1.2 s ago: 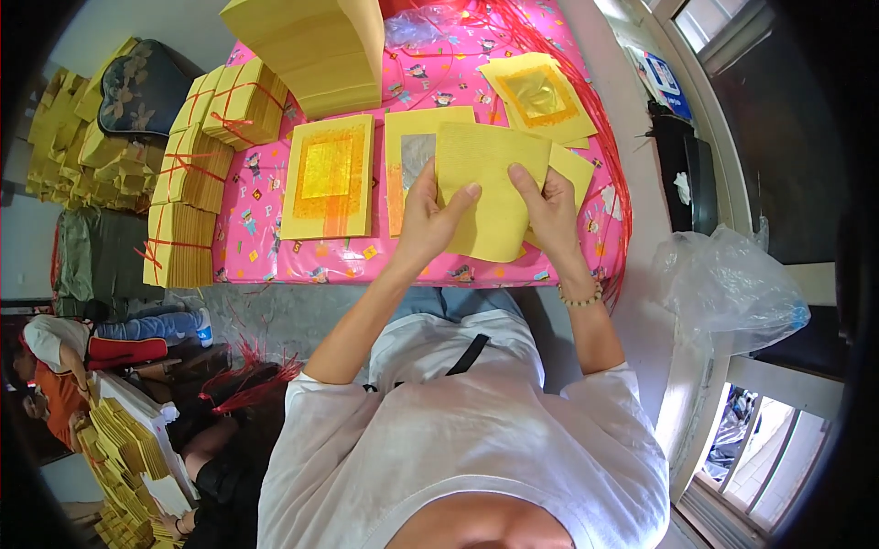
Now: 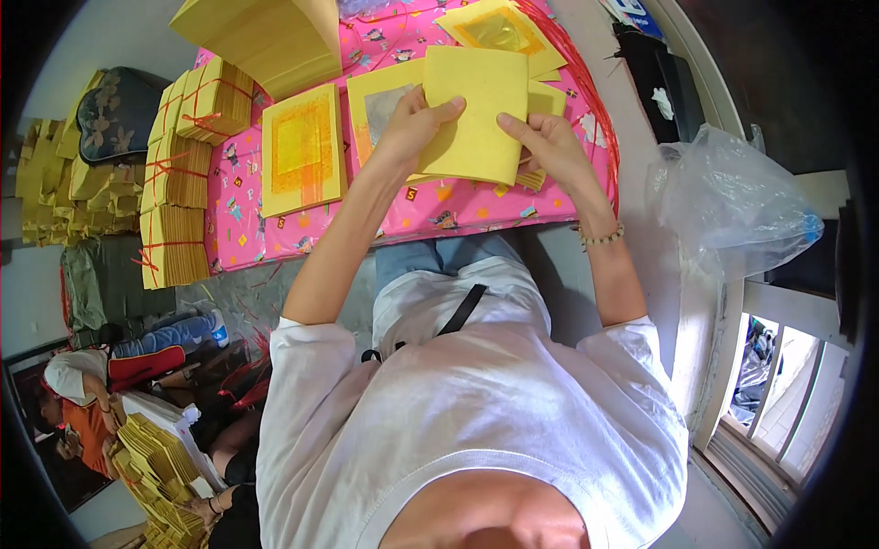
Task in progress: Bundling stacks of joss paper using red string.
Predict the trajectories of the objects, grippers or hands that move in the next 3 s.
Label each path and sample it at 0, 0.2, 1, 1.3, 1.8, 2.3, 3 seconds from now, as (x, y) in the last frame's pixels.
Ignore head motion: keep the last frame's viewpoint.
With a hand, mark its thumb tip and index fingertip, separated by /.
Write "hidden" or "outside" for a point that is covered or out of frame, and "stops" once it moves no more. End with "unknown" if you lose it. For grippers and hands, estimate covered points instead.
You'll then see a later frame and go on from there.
folded yellow joss paper: (474, 114) (480, 109) (504, 130) (513, 110) (521, 128) stops
left hand: (465, 99)/(466, 88) (469, 92)/(470, 85) (498, 110)/(496, 99) (509, 96)/(506, 94) (515, 114)/(503, 102) (522, 117)/(500, 104) (425, 153)/(419, 140)
right hand: (502, 120)/(496, 131) (505, 125)/(499, 135) (553, 98)/(542, 109) (550, 93)/(550, 98) (549, 114)/(553, 118) (538, 128)/(561, 93) (535, 126)/(553, 94)

